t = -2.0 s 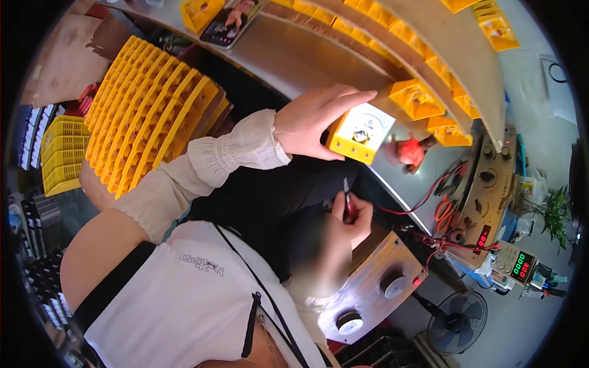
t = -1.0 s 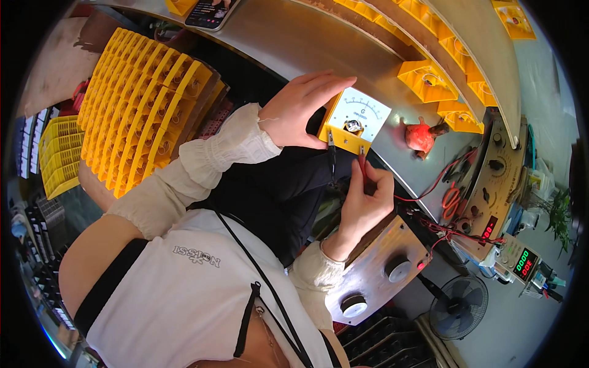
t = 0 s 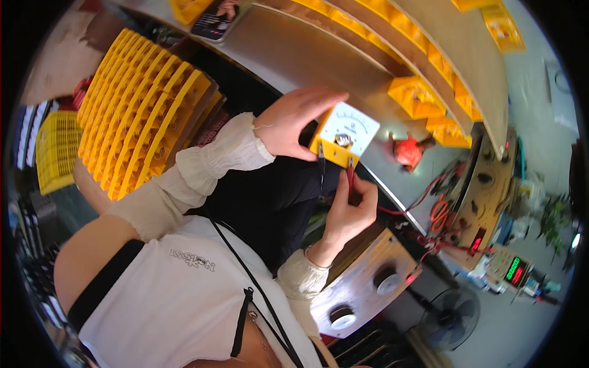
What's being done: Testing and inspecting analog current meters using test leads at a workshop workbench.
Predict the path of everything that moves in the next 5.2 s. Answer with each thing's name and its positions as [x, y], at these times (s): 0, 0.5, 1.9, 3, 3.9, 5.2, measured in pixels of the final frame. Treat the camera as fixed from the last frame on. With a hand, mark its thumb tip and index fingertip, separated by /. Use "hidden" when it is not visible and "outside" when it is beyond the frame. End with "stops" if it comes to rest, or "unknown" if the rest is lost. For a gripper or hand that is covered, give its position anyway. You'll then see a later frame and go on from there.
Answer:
yellow analog meter: [344, 134] [202, 57] hidden hidden hidden hidden
yellow analog meter: hidden hidden hidden [340, 124] [339, 122] [247, 91]
red alligator clip test lead: [351, 175] [311, 176] [319, 194] [322, 176] [350, 163] [307, 172]
left hand: [316, 154]/[347, 97] [204, 87]/[168, 58] unknown
right hand: [345, 176]/[353, 181] [299, 169]/[309, 164] [317, 200]/[326, 199] [311, 159]/[322, 166] [344, 162]/[352, 165] [294, 162]/[304, 162]

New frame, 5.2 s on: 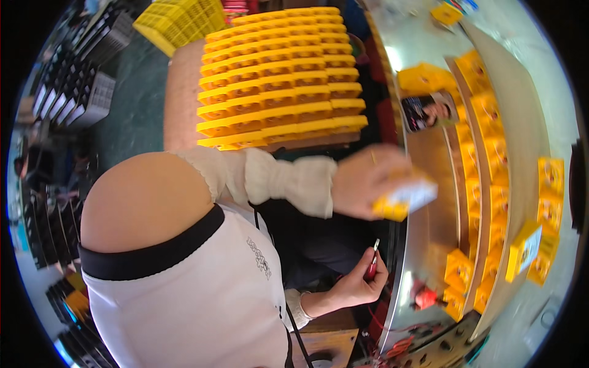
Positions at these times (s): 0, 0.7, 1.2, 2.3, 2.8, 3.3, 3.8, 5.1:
yellow analog meter: [525, 251] [525, 251] [525, 251] [410, 263] [410, 263] [411, 263] [411, 262] [418, 258]
red alligator clip test lead: [373, 264] [358, 281] [372, 269] [373, 279] [385, 286] [387, 285] [390, 289] [396, 284]
black alligator clip test lead: hidden hidden [378, 257] [382, 265] [380, 269] [382, 271] [382, 269] [390, 264]
left hand: [384, 201]/[414, 169] [209, 36]/[209, 24] [507, 152]/[542, 120] [383, 256]/[433, 245] [382, 255]/[432, 245] [383, 257]/[433, 246] [384, 256]/[432, 245] [391, 249]/[424, 261]
right hand: [373, 252]/[375, 256] [361, 272]/[359, 277] [371, 260]/[380, 264] [374, 265]/[381, 274] [383, 281]/[383, 288] [387, 280]/[387, 286] [410, 304]/[413, 310] [441, 307]/[447, 317]

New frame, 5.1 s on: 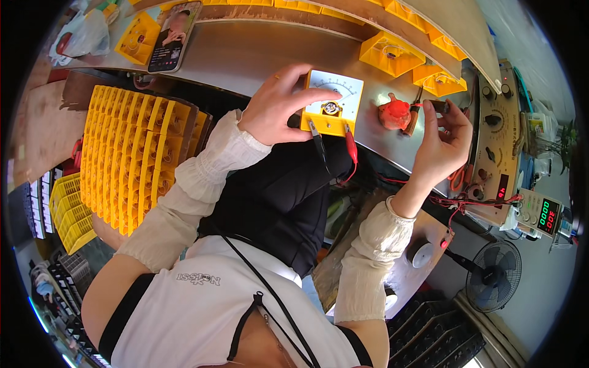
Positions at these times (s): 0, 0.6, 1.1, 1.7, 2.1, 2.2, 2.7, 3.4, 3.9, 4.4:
yellow analog meter: [332, 103] [332, 103] [332, 102] [332, 102] [331, 102] [331, 102] [333, 102] [332, 101] [327, 120] [326, 115]
red alligator clip test lead: [351, 145] [351, 145] [351, 144] [352, 144] [352, 144] [351, 144] [352, 143] [352, 145] [333, 166] [336, 161]
black alligator clip test lead: [318, 143] [319, 143] [318, 141] [319, 142] [319, 142] [319, 142] [319, 141] [319, 141] [302, 155] [304, 151]
dark bottle cap with red applicator brush: [436, 107] [407, 107] [388, 99] [388, 99] [386, 99] [388, 99] [436, 120] [422, 106] [413, 103] [413, 103]
left hand: [305, 130]/[336, 98] [306, 129]/[338, 102] [306, 129]/[340, 103] [306, 130]/[340, 104] [306, 131]/[340, 104] [307, 131]/[341, 104] [308, 131]/[342, 102] [307, 130]/[334, 103] [299, 140]/[327, 118] [301, 135]/[327, 114]
right hand: [425, 103]/[447, 103] [400, 106]/[419, 105] [382, 100]/[400, 99] [381, 98]/[399, 98] [380, 98]/[398, 97] [382, 98]/[400, 98] [427, 114]/[446, 120] [415, 106]/[434, 104] [350, 112]/[360, 134] [378, 144]/[365, 149]

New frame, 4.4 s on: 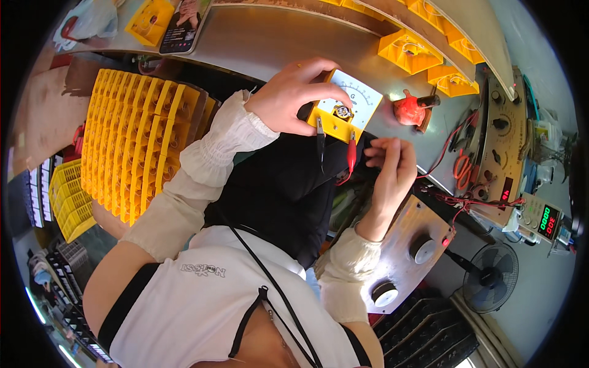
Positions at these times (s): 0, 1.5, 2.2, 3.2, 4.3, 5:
yellow analog meter: [345, 106] [347, 103] [86, 167] hidden hidden hidden
yellow analog meter: hidden hidden hidden hidden [367, 51] [355, 115]
red alligator clip test lead: [352, 153] [359, 149] [318, 164] [349, 168] [364, 187] [350, 172]
black alligator clip test lead: [320, 141] [326, 139] hidden [341, 157] [358, 172] [338, 149]
left hand: [317, 125]/[346, 106] [319, 125]/[348, 58] [98, 180]/[79, 174] unknown
right hand: [393, 139]/[380, 142] [353, 145]/[362, 148] [306, 158]/[312, 155] [341, 164]/[349, 160] [354, 177]/[361, 176] [335, 159]/[356, 155]

